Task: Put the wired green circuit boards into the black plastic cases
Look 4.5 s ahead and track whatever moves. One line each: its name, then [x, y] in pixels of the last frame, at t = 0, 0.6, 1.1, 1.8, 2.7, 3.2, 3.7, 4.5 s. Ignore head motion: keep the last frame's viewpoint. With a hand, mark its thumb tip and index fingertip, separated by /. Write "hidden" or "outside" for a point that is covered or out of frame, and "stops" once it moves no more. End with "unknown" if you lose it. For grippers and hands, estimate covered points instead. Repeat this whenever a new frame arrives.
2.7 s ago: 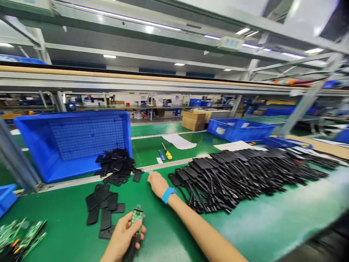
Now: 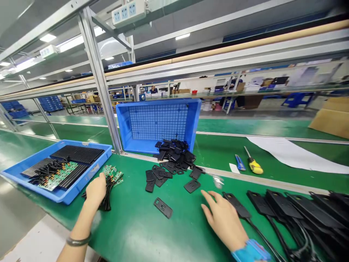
wired green circuit board: [104, 177] [206, 180] [192, 178] [179, 191] [177, 193] [176, 194] [177, 195] [185, 208]
black plastic case: hidden hidden [170, 163] [179, 190] [177, 191] [175, 191] [177, 192] [183, 205]
left hand: [105, 182]/[107, 178] [173, 166]/[176, 160] [170, 160]/[171, 157] [187, 202]/[180, 182] [180, 189]/[178, 187] [179, 189]/[176, 188] [184, 192]/[183, 191] [189, 213]/[192, 215]
right hand: [206, 203]/[203, 192] [203, 190]/[197, 187] [203, 191]/[200, 188] [194, 202]/[189, 201] [185, 202]/[184, 210] [185, 201]/[185, 212] [187, 201]/[190, 211] [190, 204]/[188, 207]

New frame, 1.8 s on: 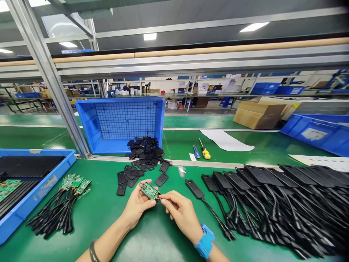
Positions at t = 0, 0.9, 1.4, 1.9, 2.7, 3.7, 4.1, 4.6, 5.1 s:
wired green circuit board: [149, 191] [148, 194] [147, 196] [147, 196] [155, 207] [163, 257] [154, 197] hidden hidden
black plastic case: [148, 192] [146, 193] [145, 194] [146, 194] [153, 206] [163, 255] [153, 196] [156, 200] [157, 194]
black plastic case lid: [132, 206] [132, 206] [132, 206] [132, 206] [132, 206] [139, 198] [167, 190] [157, 198] [157, 192]
left hand: [156, 202]/[150, 182] [150, 190]/[148, 188] [149, 190]/[147, 189] [153, 192]/[153, 191] [160, 211]/[162, 212] outside [163, 208]/[160, 200] [166, 211]/[165, 201] [167, 215]/[160, 186]
right hand: [163, 200]/[159, 200] [155, 202]/[155, 210] [155, 201]/[155, 211] [157, 200]/[160, 209] [160, 202]/[158, 205] [139, 203]/[138, 201] [172, 183]/[171, 180] [160, 193]/[163, 187] [156, 199]/[159, 179]

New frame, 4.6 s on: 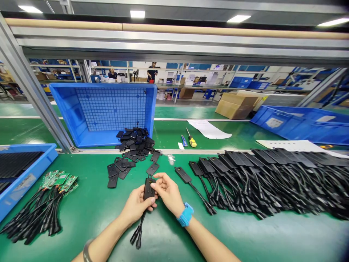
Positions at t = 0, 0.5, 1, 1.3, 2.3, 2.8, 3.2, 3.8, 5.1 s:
black plastic case: [149, 191] [150, 185] [172, 178] [181, 173] stops
wired green circuit board: hidden hidden hidden [43, 195] [151, 163] [143, 178] [142, 179] [141, 184] hidden
black plastic case: hidden hidden hidden hidden [129, 151] [139, 177] [140, 178] [139, 183] hidden
left hand: [158, 199]/[156, 190] [160, 204]/[151, 176] [121, 185]/[122, 172] [42, 203]/[49, 196] [134, 153]/[132, 145] [142, 180]/[142, 170] [140, 180]/[141, 169] [144, 180]/[142, 175] unknown
right hand: [152, 183]/[154, 178] [149, 190]/[151, 170] [177, 180]/[172, 171] [158, 191]/[150, 187] [155, 174]/[156, 169] [154, 186]/[149, 182] [154, 187]/[148, 182] [151, 192]/[144, 187] unknown

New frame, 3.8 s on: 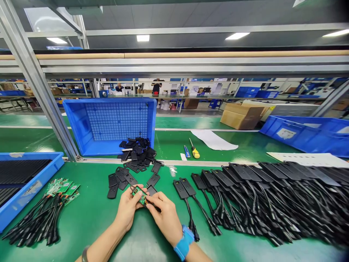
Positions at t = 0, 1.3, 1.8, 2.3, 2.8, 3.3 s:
wired green circuit board: [140, 195] hidden hidden [143, 202] [135, 196] [136, 190]
black plastic case: [139, 194] hidden hidden [140, 202] [135, 194] [136, 188]

